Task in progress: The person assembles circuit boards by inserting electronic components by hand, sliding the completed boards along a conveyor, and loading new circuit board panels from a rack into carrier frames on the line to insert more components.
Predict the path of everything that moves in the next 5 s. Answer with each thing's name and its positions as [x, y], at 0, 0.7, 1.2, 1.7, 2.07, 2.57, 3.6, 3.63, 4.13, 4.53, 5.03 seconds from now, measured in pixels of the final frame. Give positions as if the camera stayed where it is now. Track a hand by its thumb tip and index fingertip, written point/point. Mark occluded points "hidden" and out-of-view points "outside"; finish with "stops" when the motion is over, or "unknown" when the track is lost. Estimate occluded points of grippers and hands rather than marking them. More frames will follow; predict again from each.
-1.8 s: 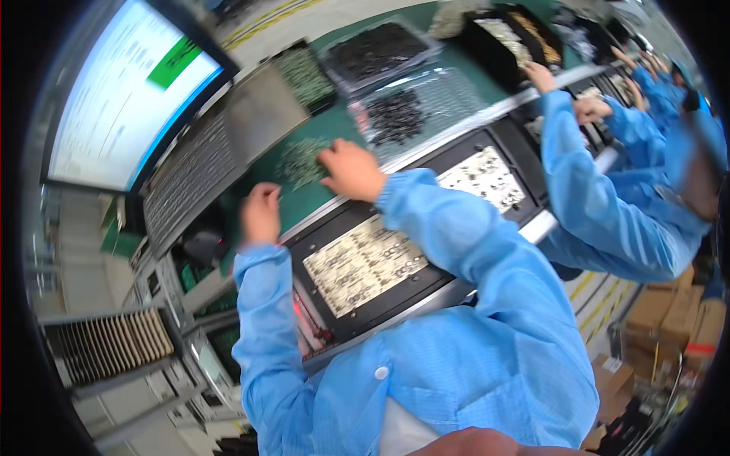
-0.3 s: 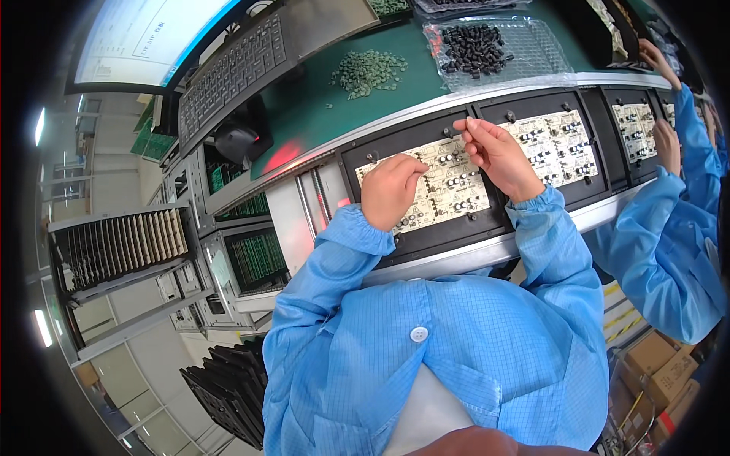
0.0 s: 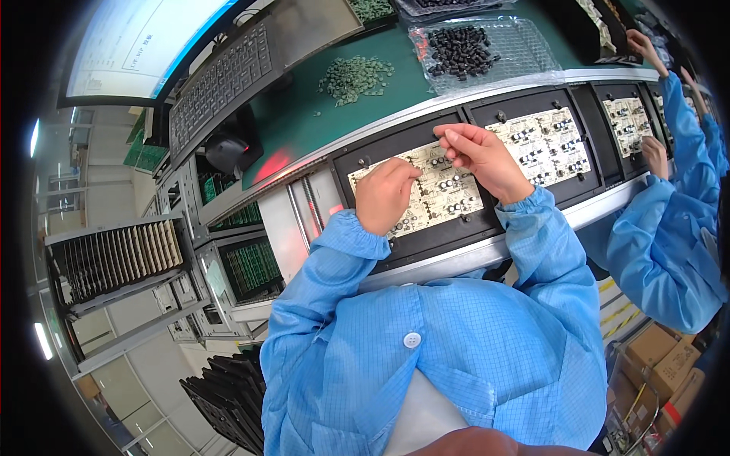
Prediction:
handful of small green components: [443, 137] [430, 172] [448, 143] [447, 142] [450, 164] [448, 206] hidden hidden hidden hidden hidden
left hand: [412, 176]/[417, 173] [418, 179]/[420, 170] [423, 193]/[427, 187] [433, 190]/[435, 186] [415, 186]/[418, 170] [389, 189]/[390, 175] [376, 182]/[377, 178] [376, 182]/[378, 178] [376, 183]/[381, 178] [304, 125]/[299, 121] [301, 129]/[296, 121]
right hand: [446, 133]/[431, 127] [435, 171]/[420, 153] [453, 139]/[442, 137] [450, 141]/[441, 134] [452, 167]/[448, 164] [453, 209]/[454, 204] [452, 156]/[443, 137] [448, 154]/[440, 135] [435, 148]/[421, 134] [414, 173]/[407, 166] [402, 199]/[404, 192]

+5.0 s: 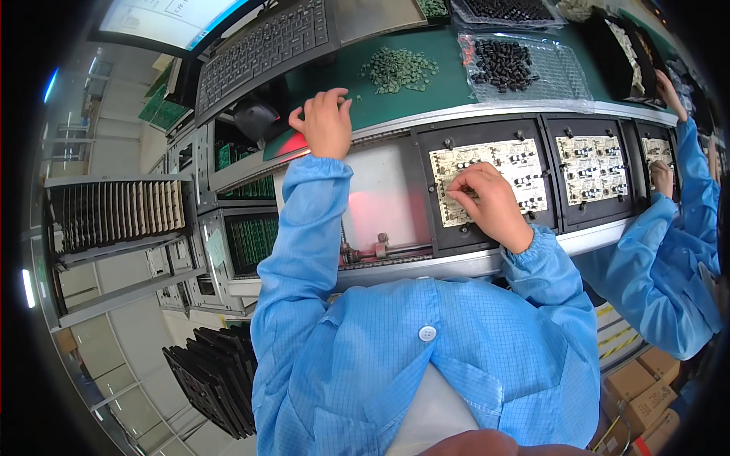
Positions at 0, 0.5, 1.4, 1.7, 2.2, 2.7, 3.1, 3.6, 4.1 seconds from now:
black carrier frame: hidden hidden hidden hidden [198, 394] [194, 395] [216, 311] [325, 206] [342, 202]
left hand: [348, 103]/[345, 94] [378, 125]/[371, 119] [446, 217]/[448, 214] [447, 218]/[452, 217] [420, 211]/[420, 201] [220, 388]/[196, 399] [252, 326]/[240, 310] [328, 236]/[313, 213] [177, 222]/[173, 218]
right hand: [453, 195]/[457, 188] [454, 197]/[456, 189] [463, 176]/[463, 168] [467, 170]/[468, 164] [481, 157]/[481, 153] [454, 158]/[454, 152] [413, 203]/[408, 194] [392, 244]/[382, 238] [410, 242]/[404, 239]

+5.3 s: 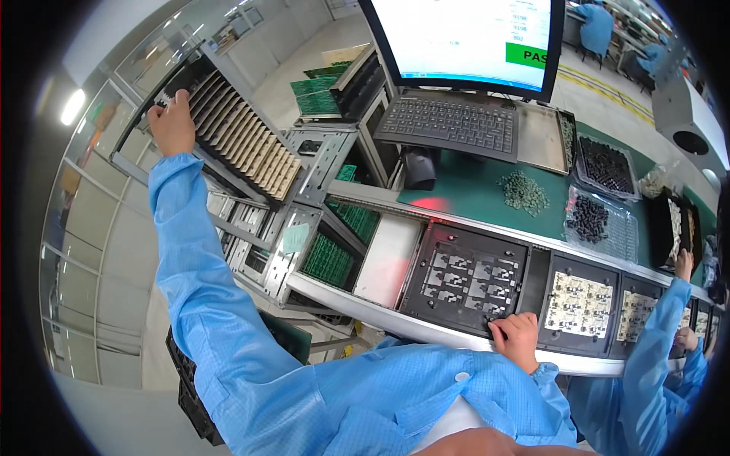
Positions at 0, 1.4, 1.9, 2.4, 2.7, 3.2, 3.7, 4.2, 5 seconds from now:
black carrier frame: [469, 280] [484, 283] stops
cream circuit board panel: hidden hidden [179, 104] [195, 97] [228, 92] [387, 227] [399, 208] [387, 201] [450, 255]
left hand: [178, 109]/[182, 98] [113, 150]/[138, 153] [169, 123]/[164, 113] [188, 116]/[187, 110] [221, 120]/[221, 116] [411, 271]/[425, 268] [421, 242]/[435, 238] [411, 230]/[423, 225] [465, 298]/[482, 298]
right hand: [492, 325]/[497, 327] [500, 322]/[503, 325] [504, 318]/[507, 323] [502, 317]/[505, 322] [503, 318]/[506, 323] [490, 319]/[494, 322] [486, 322]/[490, 323] [483, 321]/[487, 323] [500, 297]/[497, 278]

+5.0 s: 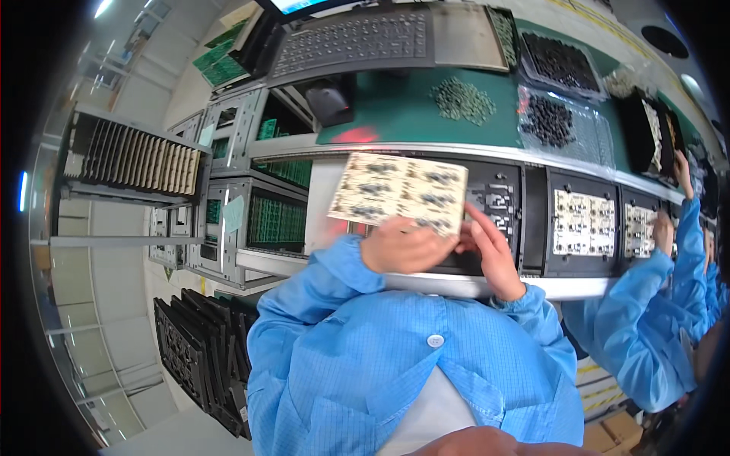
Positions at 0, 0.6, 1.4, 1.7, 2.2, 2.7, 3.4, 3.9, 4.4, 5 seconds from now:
cream circuit board panel: [399, 194] [468, 210] [446, 214] stops
handful of small green components: hidden hidden hidden hidden hidden hidden hidden [471, 122] [469, 125] [480, 138]
left hand: [431, 239]/[450, 236] [403, 241]/[416, 217] [404, 252]/[415, 233] [409, 243]/[416, 231] [393, 212]/[395, 197] [397, 207]/[401, 188] [429, 158]/[431, 149] [440, 121]/[435, 113] [429, 104]/[428, 102] [435, 112]/[436, 108]
right hand: [472, 228]/[464, 207] [516, 228]/[521, 205] [483, 253]/[489, 239] [479, 252]/[488, 243] [503, 218]/[507, 212] [503, 214]/[502, 207] [488, 189]/[481, 178] [465, 127]/[473, 124] [466, 129]/[473, 125] [483, 127]/[476, 133]

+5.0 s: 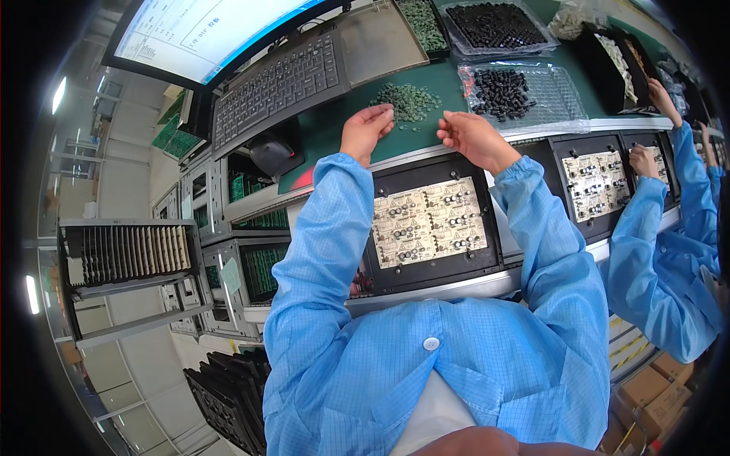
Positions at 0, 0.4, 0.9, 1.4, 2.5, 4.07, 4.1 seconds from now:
handful of small green components: [445, 123] [470, 162] [484, 163] [506, 156] hidden hidden hidden
pinch of small green components: [390, 112] [404, 162] [435, 204] [438, 208] hidden hidden hidden
left hand: [388, 112]/[390, 105] [406, 157]/[403, 149] [429, 208]/[432, 204] [431, 212]/[436, 208] [403, 236]/[403, 223] [412, 257]/[414, 252] [412, 256]/[414, 252]
right hand: [444, 110]/[438, 119] [473, 148]/[459, 150] [491, 162]/[477, 159] [511, 154]/[499, 149] [484, 181]/[488, 181] [434, 217]/[427, 203] [435, 216]/[428, 203]

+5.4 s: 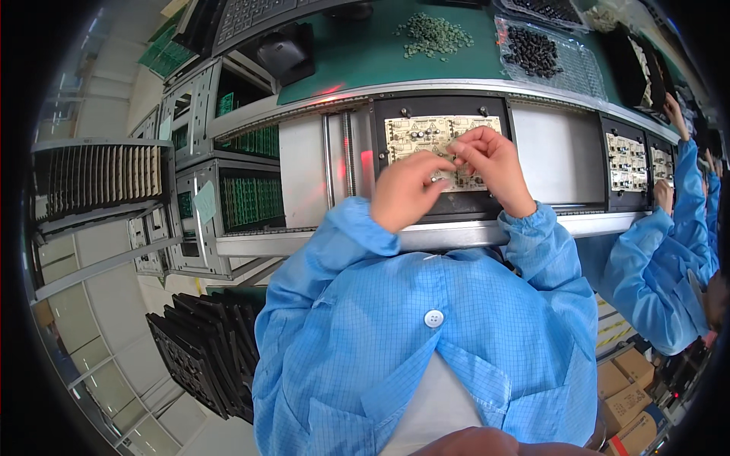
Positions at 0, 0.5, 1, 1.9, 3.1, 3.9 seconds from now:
handful of small green components: [452, 152] hidden hidden [432, 159] hidden hidden
left hand: [437, 179]/[446, 170] [378, 146]/[377, 137] [382, 147]/[385, 139] [403, 144]/[407, 140] [289, 219]/[282, 208] [187, 305]/[165, 308]
right hand: [454, 145]/[455, 142] [408, 165]/[410, 160] [410, 166]/[413, 163] [438, 160]/[435, 153] [437, 178]/[434, 173] [425, 167]/[426, 162]

